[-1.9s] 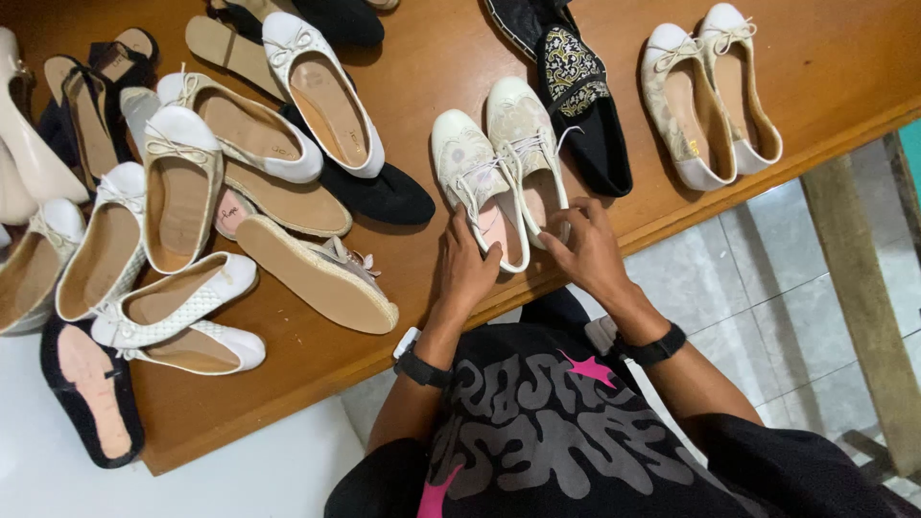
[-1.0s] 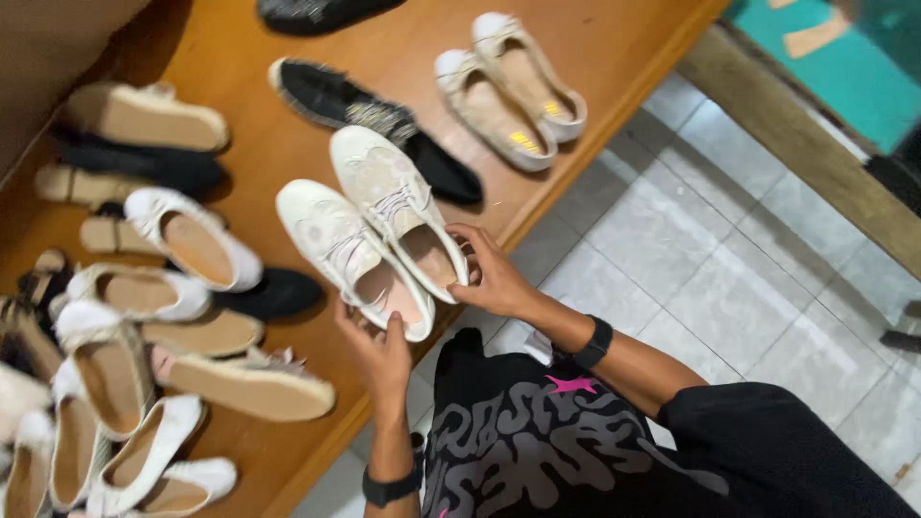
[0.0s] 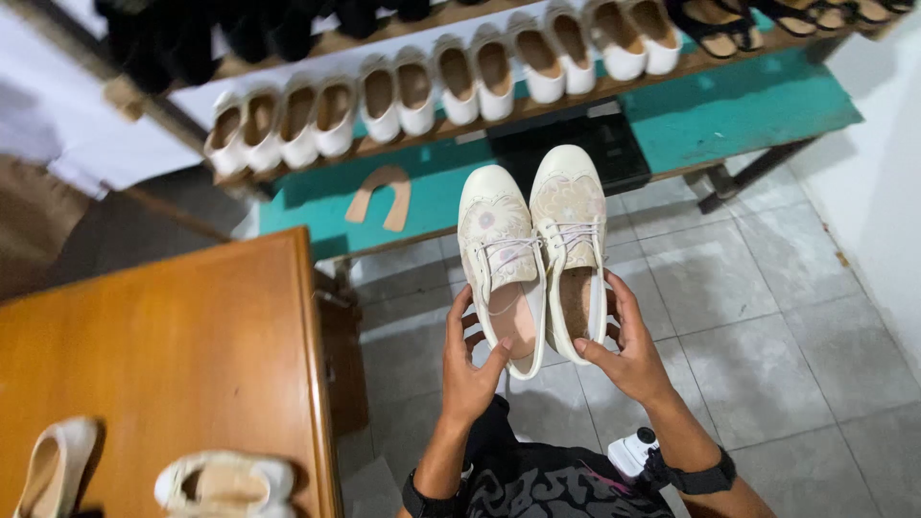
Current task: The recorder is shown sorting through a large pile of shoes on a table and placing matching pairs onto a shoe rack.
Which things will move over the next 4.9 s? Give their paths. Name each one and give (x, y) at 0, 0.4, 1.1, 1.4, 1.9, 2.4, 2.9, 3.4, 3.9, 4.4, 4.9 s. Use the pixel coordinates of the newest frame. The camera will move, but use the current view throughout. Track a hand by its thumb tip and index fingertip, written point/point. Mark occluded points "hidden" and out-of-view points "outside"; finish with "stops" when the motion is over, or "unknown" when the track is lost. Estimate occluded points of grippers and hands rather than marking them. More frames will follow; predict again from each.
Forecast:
cream lace-up shoe: (502, 268) (604, 147) (903, 53) outside outside outside outside outside outside outside hidden
cream lace-up shoe: (571, 250) (677, 156) outside outside outside outside outside outside outside outside hidden
left hand: (509, 342)/(467, 287) (584, 218)/(567, 158) (888, 118)/(850, 69) outside/(909, 5) outside outside outside outside outside outside (818, 158)/(809, 152)
right hand: (577, 343)/(606, 273) (651, 245)/(702, 195) outside outside outside outside outside outside outside outside (827, 85)/(811, 86)

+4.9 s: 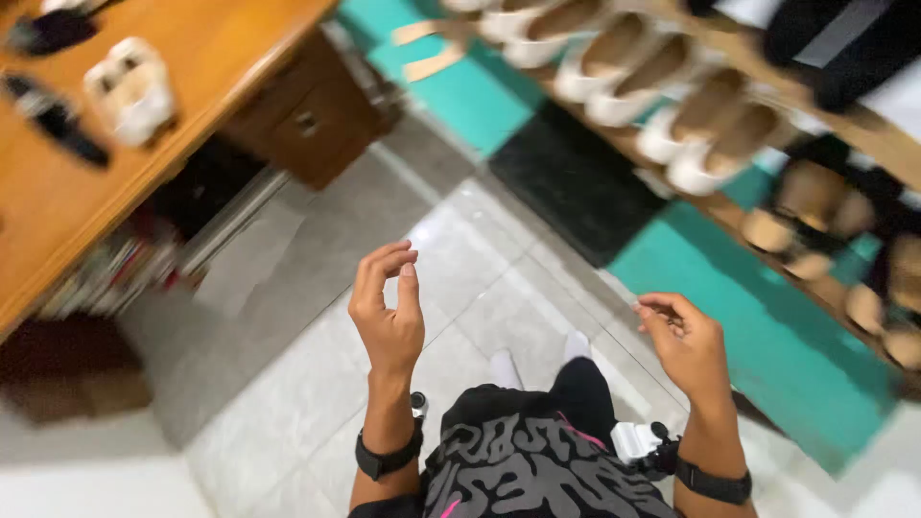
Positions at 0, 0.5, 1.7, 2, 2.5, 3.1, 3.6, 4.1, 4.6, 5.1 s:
left hand: (406, 261)/(411, 253) (154, 327)/(156, 316) outside outside outside outside outside outside outside outside
right hand: (642, 306)/(640, 295) (321, 198)/(316, 191) outside outside outside outside outside outside outside outside

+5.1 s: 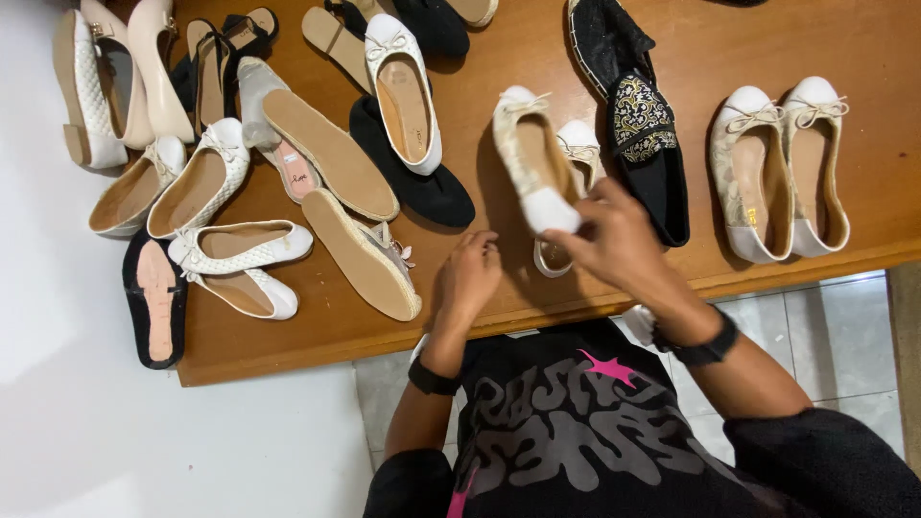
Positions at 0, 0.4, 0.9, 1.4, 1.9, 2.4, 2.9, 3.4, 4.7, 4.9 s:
beige ballet flat with white toe and bow: (578, 161) (565, 188) (572, 195) (575, 184) (577, 187) (582, 196) (680, 277) outside outside outside
beige ballet flat with white toe and bow: (534, 161) (509, 195) (517, 211) (523, 208) (524, 208) (527, 209) (604, 258) (894, 445) outside outside
left hand: (493, 246)/(495, 234) (474, 250)/(469, 243) (512, 270)/(491, 246) (541, 268)/(520, 252) (547, 268)/(523, 254) (542, 275)/(521, 255) (592, 349)/(581, 304) (809, 506)/(811, 448) outside outside
right hand: (550, 239)/(565, 215) (530, 268)/(540, 236) (609, 245)/(600, 221) (591, 244)/(593, 214) (589, 249)/(594, 210) (593, 263)/(621, 209) (653, 356)/(704, 315) outside outside outside

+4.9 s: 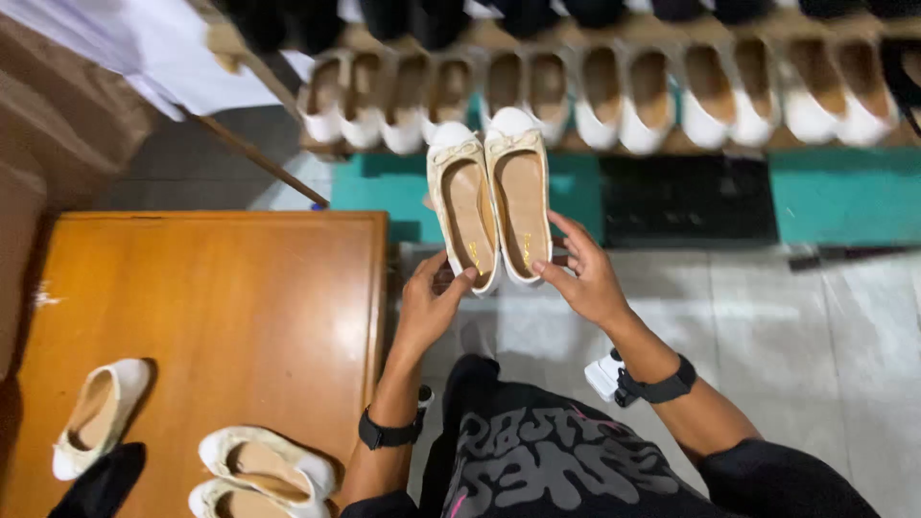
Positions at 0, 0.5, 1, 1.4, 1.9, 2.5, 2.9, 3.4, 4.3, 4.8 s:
beige ballet flat with white toe and bow: (520, 194) (427, 116) (392, 105) (354, 110) (348, 112) (355, 96) stops
beige ballet flat with white toe and bow: (462, 206) (378, 128) (350, 116) (319, 111) (321, 117) (321, 113) (316, 91) stops
beige ballet flat with gold insole logo: (245, 502) (245, 502) (245, 502) (245, 502) (245, 502) (245, 502) (245, 502) (245, 502) outside outside
beige ballet flat with gold insole logo: (268, 462) (268, 462) (268, 462) (268, 462) (268, 462) (268, 462) (268, 462) (268, 462) (271, 470) (277, 509)
left hand: (470, 271)/(451, 249) (367, 153)/(365, 153) (322, 100)/(333, 114) (284, 81)/(297, 105) (288, 85)/(297, 113) (284, 96)/(281, 103) (271, 223)/(245, 215) outside outside outside
right hand: (536, 266)/(548, 214) (439, 155)/(449, 118) (397, 109)/(412, 85) (353, 91)/(369, 88) (348, 92)/(362, 85) (347, 98)/(369, 68) (319, 175)/(298, 141) (299, 412)/(276, 410) outside outside

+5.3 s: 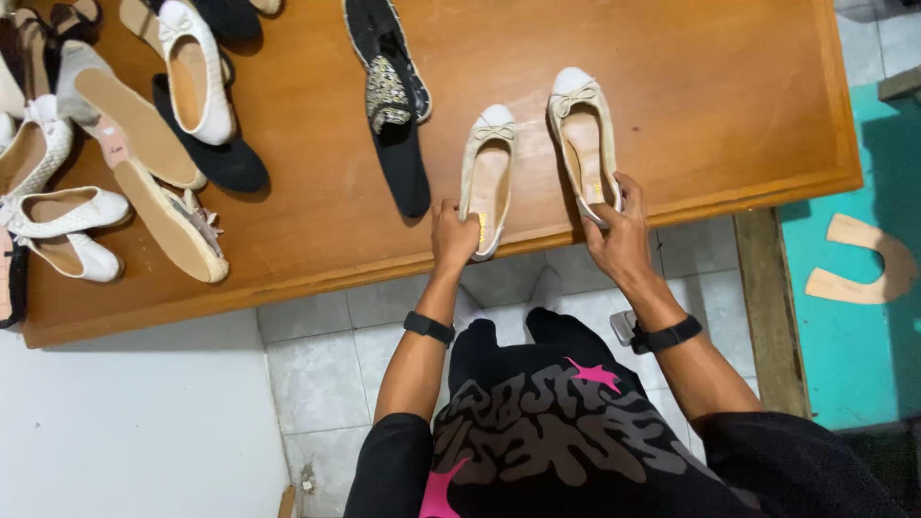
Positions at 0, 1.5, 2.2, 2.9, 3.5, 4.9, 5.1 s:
beige ballet flat with gold insole logo: (488, 180) (698, 207) (908, 301) outside outside outside outside
beige ballet flat with gold insole logo: (583, 144) (741, 241) outside outside outside outside outside
left hand: (470, 215)/(460, 203) (659, 264)/(671, 229) (869, 348)/(886, 312) outside outside outside outside
right hand: (584, 219)/(588, 206) (695, 303)/(734, 296) (871, 400)/(914, 413) outside outside outside outside

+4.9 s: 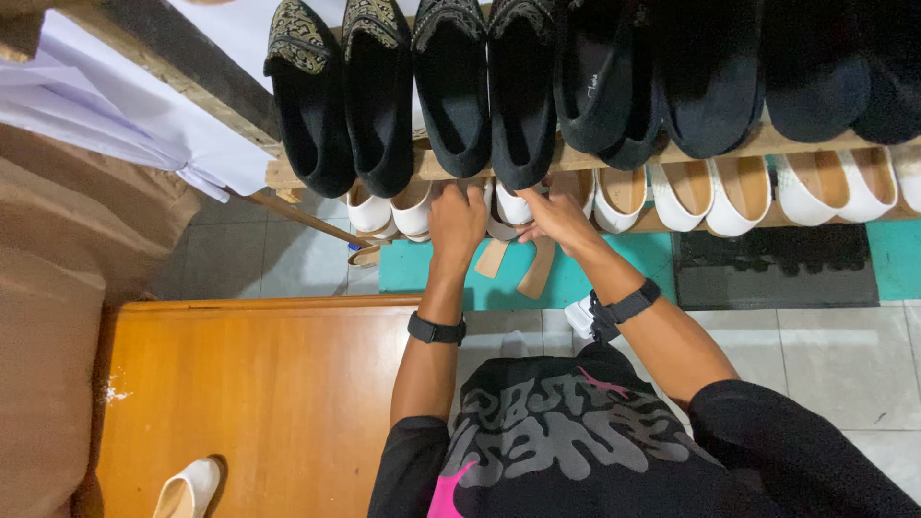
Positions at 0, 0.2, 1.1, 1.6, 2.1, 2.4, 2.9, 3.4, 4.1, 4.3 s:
left hand: (471, 186)/(463, 198) (468, 190)/(464, 189) (469, 194)/(460, 184) (464, 216)/(449, 188) (433, 317)/(404, 298) (396, 482)/(364, 476) outside outside outside outside
right hand: (516, 182)/(520, 200) (513, 181)/(517, 196) (512, 182)/(529, 175) (520, 195)/(538, 174) (542, 233)/(541, 210) (454, 345)/(448, 342) outside outside outside outside

